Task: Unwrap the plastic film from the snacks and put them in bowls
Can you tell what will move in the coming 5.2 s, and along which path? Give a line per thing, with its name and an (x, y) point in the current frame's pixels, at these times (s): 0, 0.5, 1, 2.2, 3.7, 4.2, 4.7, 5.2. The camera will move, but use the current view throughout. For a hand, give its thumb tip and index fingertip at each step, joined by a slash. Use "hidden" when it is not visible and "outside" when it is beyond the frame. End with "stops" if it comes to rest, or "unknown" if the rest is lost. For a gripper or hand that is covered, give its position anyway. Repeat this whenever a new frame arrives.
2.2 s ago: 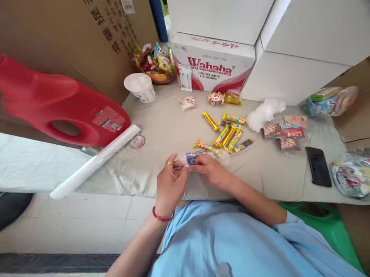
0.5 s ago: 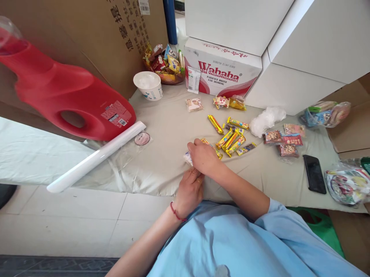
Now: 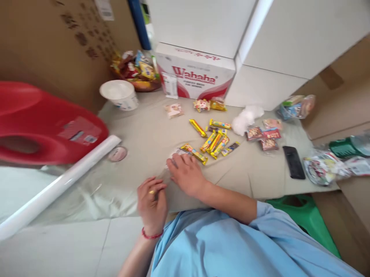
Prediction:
film-wrapped blue and tan snack packet: (176, 156) (226, 135) (257, 122) (262, 122) stops
clear plastic film sheet: (245, 119) (245, 119) (245, 119) (233, 115) (236, 156) (216, 160) (211, 162) (197, 166)
left hand: (160, 187)/(166, 188) (170, 187)/(175, 186) (170, 187)/(175, 185) (171, 187)/(176, 186) (209, 169)/(204, 163) (215, 162)/(210, 164) (193, 157)/(189, 166) (176, 164)/(180, 168)

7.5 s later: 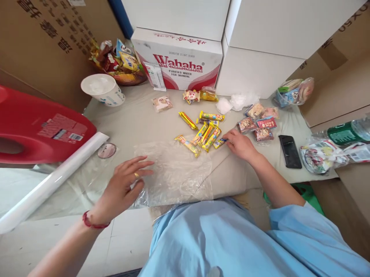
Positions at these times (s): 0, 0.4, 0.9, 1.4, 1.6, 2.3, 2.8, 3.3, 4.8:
clear plastic film sheet: (175, 172) (175, 172) (175, 172) (175, 172) (175, 172) (175, 172) (175, 172) (175, 172) (159, 164)
bunch of yellow snack bars: (211, 138) (212, 138) (210, 135) (216, 133) (219, 126) (153, 172) (169, 169) (192, 152) (163, 169)
left hand: (144, 178)/(156, 174) (169, 181)/(173, 165) (165, 185)/(169, 169) (167, 185)/(169, 170) (165, 182)/(168, 168) (144, 177)/(150, 164) (150, 177)/(156, 163) (160, 178)/(164, 163) (104, 185)/(105, 169)
right hand: (226, 142)/(221, 140) (226, 142)/(221, 139) (217, 139)/(213, 137) (225, 138)/(222, 132) (219, 135)/(222, 130) (160, 165)/(159, 158) (178, 174)/(174, 163) (194, 160)/(191, 149) (184, 150)/(189, 153)

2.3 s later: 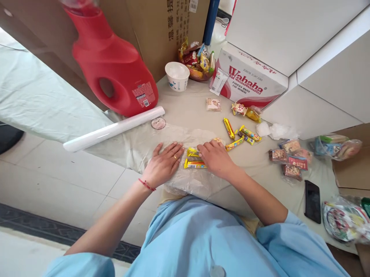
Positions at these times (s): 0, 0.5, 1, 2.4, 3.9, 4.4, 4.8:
clear plastic film sheet: (193, 163) (193, 163) (193, 163) (194, 153) (195, 152) (189, 156) (191, 157)
bunch of yellow snack bars: (195, 158) (203, 162) (230, 157) (200, 160) (202, 160) (193, 159) (196, 158)
left hand: (180, 159)/(187, 150) (184, 161)/(191, 151) (192, 166)/(198, 154) (161, 151)/(166, 138) (195, 160)/(196, 155) (181, 150)/(174, 134) (178, 153)/(180, 157)
right hand: (200, 155)/(198, 148) (206, 170)/(205, 158) (228, 165)/(226, 153) (224, 152)/(226, 157) (202, 146)/(199, 146) (199, 165)/(191, 162) (199, 166)/(191, 163)

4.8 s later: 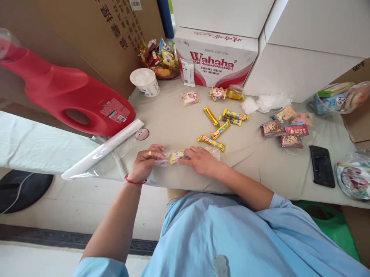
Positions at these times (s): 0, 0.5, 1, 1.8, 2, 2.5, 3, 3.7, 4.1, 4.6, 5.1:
clear plastic film sheet: (179, 156) (179, 157) (188, 154) (185, 156) (177, 153) (180, 152) (180, 141) (272, 146) (276, 145) stops
bunch of yellow snack bars: (180, 156) (180, 157) (188, 154) (184, 156) (177, 153) (180, 152) (180, 141) (273, 146) (276, 145) stops
clear plastic film sheet: (265, 103) (265, 103) (265, 103) (265, 103) (265, 103) (265, 103) (265, 103) (265, 103) (265, 103) (258, 103) (246, 143)
small wad of plastic film: (249, 105) (249, 105) (249, 105) (249, 105) (249, 105) (249, 105) (249, 105) (249, 105) (249, 105) (249, 106) (237, 144)
left hand: (160, 157)/(164, 159) (163, 159)/(158, 160) (192, 165)/(192, 155) (192, 169)/(195, 156) (192, 171)/(195, 163) (171, 175)/(177, 174) (178, 163)/(184, 160) (185, 154)/(187, 153) (185, 155)/(187, 154) (184, 156)/(186, 155) (195, 155)/(193, 146)
right hand: (187, 162)/(179, 162) (190, 164)/(179, 162) (199, 174)/(194, 175) (198, 151)/(198, 152) (182, 150)/(183, 151) (183, 159)/(180, 152) (185, 145)/(183, 141) (281, 146)/(275, 148) (285, 130)/(282, 131) (255, 112)/(253, 112) (266, 141)/(266, 142)

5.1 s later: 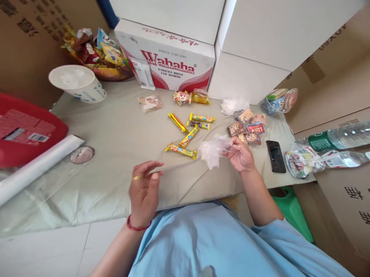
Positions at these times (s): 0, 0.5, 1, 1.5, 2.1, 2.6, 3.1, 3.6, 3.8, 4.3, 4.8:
clear plastic film sheet: (215, 149) (216, 167) (191, 168) (188, 161) (197, 160) (179, 160) (179, 183) (188, 168) (196, 166) (200, 173) (201, 183)
small wad of plastic film: (206, 152) (218, 176) (222, 136) (225, 118) stops
left hand: (159, 173)/(157, 163) (210, 168)/(204, 161) (186, 167)/(180, 168) (185, 163)/(181, 166) (176, 165)/(171, 168) (146, 164)/(144, 167) (137, 173)/(143, 175) (169, 199)/(176, 196) (191, 197)/(203, 195) (192, 173)/(186, 158) (172, 165)/(174, 176)
right hand: (232, 146)/(233, 146) (211, 159)/(210, 157) (225, 146)/(222, 140) (190, 173)/(189, 172) (213, 160)/(215, 161) (223, 158)/(225, 160) (190, 189)/(174, 166) (211, 152)/(207, 138) (223, 153)/(223, 145) (212, 157)/(208, 158) (224, 158)/(222, 160)

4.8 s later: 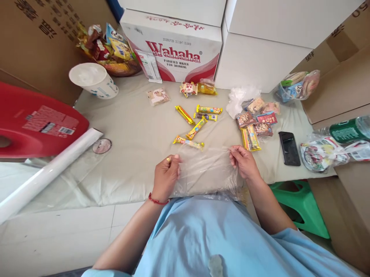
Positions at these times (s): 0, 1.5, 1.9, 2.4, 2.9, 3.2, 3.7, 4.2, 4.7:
clear plastic film sheet: (207, 172) (195, 167) stops
small bunch of yellow and dark snack bars: (208, 112) (207, 100) (213, 97) (212, 95) (214, 80) (199, 139) (191, 153) (194, 161) (198, 155)
yellow snack bar: (184, 115) (184, 102) stops
yellow snack bar: (197, 128) (200, 94) (196, 105) stops
left hand: (179, 155)/(182, 166) (186, 174)/(191, 161) (177, 162)/(184, 153) (178, 160)/(184, 153) (182, 161)/(185, 150) stops
right hand: (231, 148)/(229, 151) (201, 115)/(197, 113) (216, 97)/(216, 94) (216, 98)/(218, 94) (218, 94)/(219, 82) (211, 142)/(198, 130) (195, 161)/(190, 148) (199, 165)/(192, 154) (206, 160)/(200, 151)

